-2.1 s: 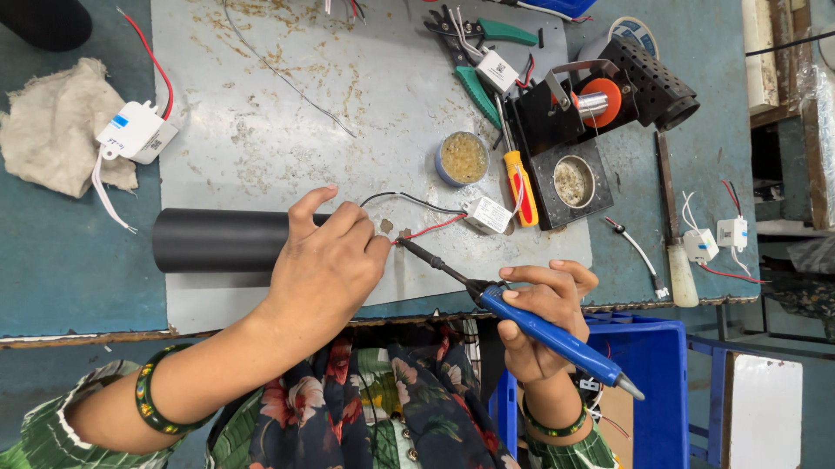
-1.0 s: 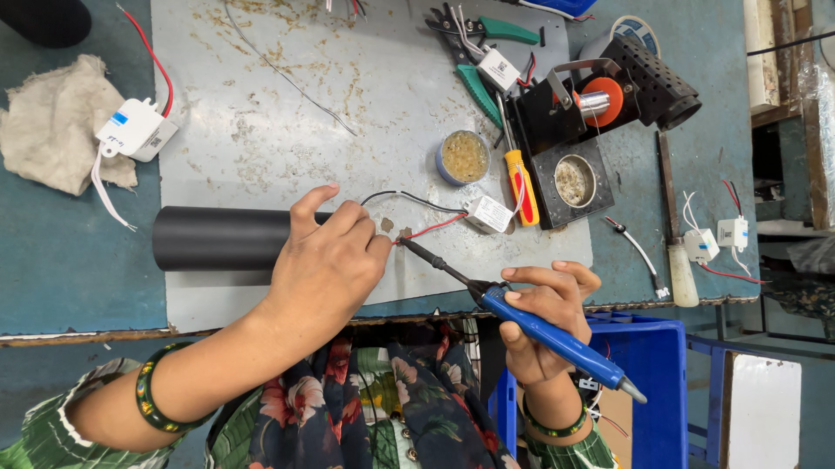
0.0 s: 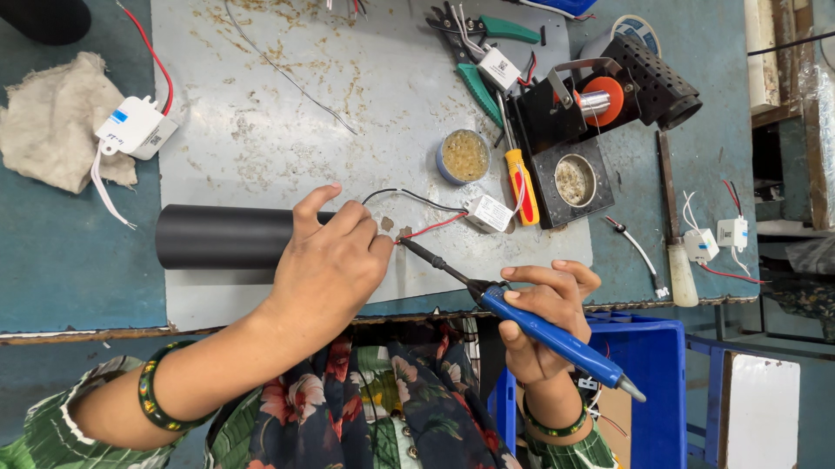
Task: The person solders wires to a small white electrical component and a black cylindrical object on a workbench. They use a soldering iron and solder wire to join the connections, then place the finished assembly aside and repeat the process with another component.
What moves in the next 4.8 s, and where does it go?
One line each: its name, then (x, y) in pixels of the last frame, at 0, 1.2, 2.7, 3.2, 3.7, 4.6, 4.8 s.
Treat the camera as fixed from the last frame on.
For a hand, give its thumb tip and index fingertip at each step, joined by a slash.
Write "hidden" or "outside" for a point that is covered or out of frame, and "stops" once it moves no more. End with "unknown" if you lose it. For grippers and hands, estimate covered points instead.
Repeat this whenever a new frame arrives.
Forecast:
blue soldering iron: (511, 307) (507, 309) (554, 304) (554, 305) (554, 306) (526, 310) (513, 313)
right hand: (499, 323)/(513, 297) (494, 327)/(510, 300) (563, 331)/(580, 304) (565, 332)/(580, 305) (564, 333)/(579, 305) (528, 330)/(542, 306) (508, 332)/(522, 306)

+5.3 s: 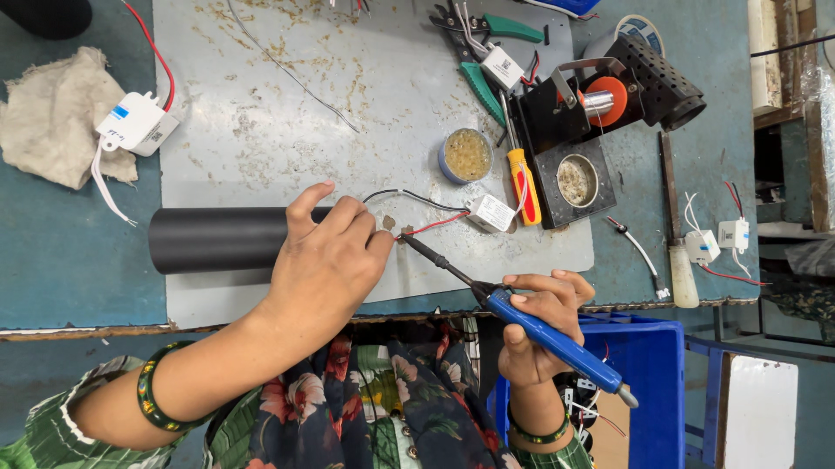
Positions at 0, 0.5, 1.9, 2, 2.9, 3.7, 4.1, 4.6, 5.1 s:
blue soldering iron: (510, 310) (507, 309) (540, 305) (541, 305) (566, 304) (720, 228) (686, 129) stops
left hand: (363, 251)/(373, 248) (366, 249)/(374, 247) (363, 249)/(382, 235) (363, 249)/(381, 235) (361, 246)/(380, 235) (377, 248)/(383, 238) (368, 248)/(384, 228) (364, 246)/(385, 227) (379, 258)/(379, 230)
right hand: (505, 328)/(518, 300) (502, 327)/(516, 299) (547, 327)/(561, 302) (550, 328)/(564, 301) (584, 329)/(595, 304) (735, 247)/(740, 236) (693, 130)/(702, 123) (597, 235)/(603, 225) (521, 244)/(533, 237)

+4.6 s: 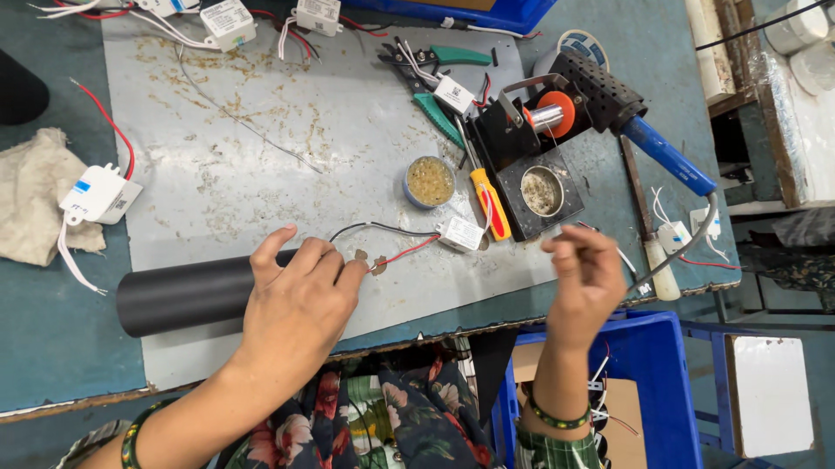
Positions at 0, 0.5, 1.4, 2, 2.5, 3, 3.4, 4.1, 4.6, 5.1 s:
black cylindrical housing: (209, 290) (204, 295) (271, 358) (301, 375) (300, 373) (350, 353) (325, 282) (355, 306) (358, 254) (354, 257)
white LED driver with wires: (462, 234) (462, 234) (503, 267) (512, 275) (504, 276) (483, 301) (472, 269) (485, 298) (499, 328) (476, 342)
left hand: (339, 285)/(357, 264) (353, 296)/(350, 269) (320, 324)/(329, 301) (318, 291)/(369, 308) (318, 295)/(365, 310) (370, 357)/(377, 280) (349, 307)/(326, 210) (400, 295)/(404, 285) (405, 308)/(413, 303) (415, 304)/(411, 306)
right hand: (563, 245)/(569, 234) (492, 263)/(502, 254) (514, 250)/(487, 249) (514, 230)/(492, 260) (504, 233)/(485, 265) (490, 305)/(463, 270) (439, 264)/(457, 237) (417, 270)/(428, 264) (436, 280)/(447, 279) (426, 296)/(439, 290)

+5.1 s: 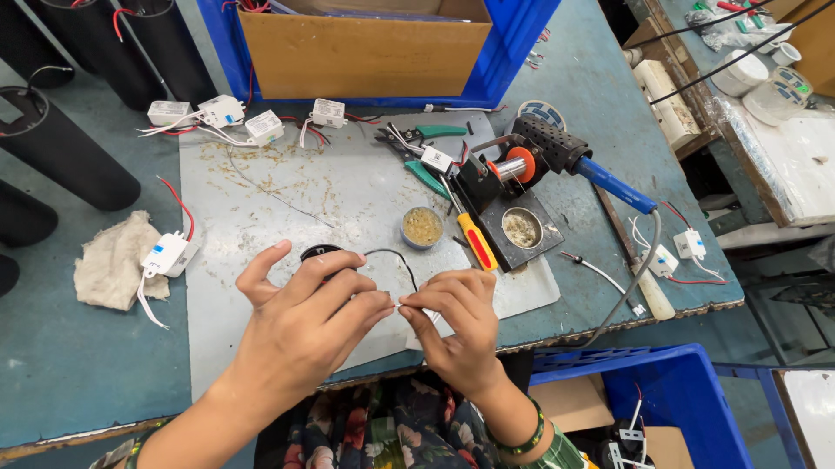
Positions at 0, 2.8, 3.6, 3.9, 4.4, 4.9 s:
black cylindrical housing: (320, 258) outside outside stops
white LED driver with wires: (425, 326) outside outside stops
left hand: (383, 306)/(376, 304) outside (270, 252)/(273, 231) (323, 248)/(320, 241) (245, 186)/(246, 168) (259, 158)/(238, 128)

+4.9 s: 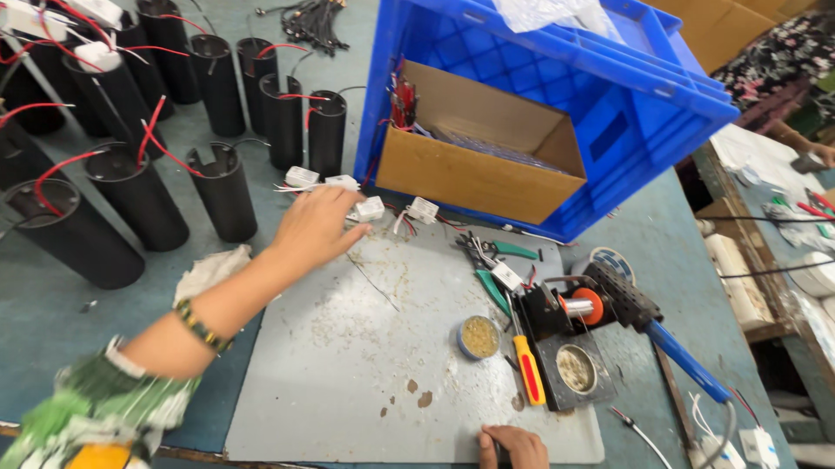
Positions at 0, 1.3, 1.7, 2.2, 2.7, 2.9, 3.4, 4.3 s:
white LED driver with wires: (369, 208) (515, 407) (505, 414) (520, 424) (515, 439) (515, 447) (527, 436) (510, 422)
left hand: (363, 232)/(355, 205) (450, 368)/(458, 337) (441, 423)/(447, 387) (435, 388)/(443, 375) (426, 396)/(438, 390) (421, 413)/(435, 401) (437, 417)/(444, 392) (433, 423)/(449, 386)
right hand: (484, 434)/(489, 433) (510, 421)/(521, 380) (487, 429)/(509, 388) (505, 431)/(519, 394) (508, 451)/(511, 415) (504, 463)/(511, 421) (513, 446)/(527, 410) (491, 425)/(510, 396)

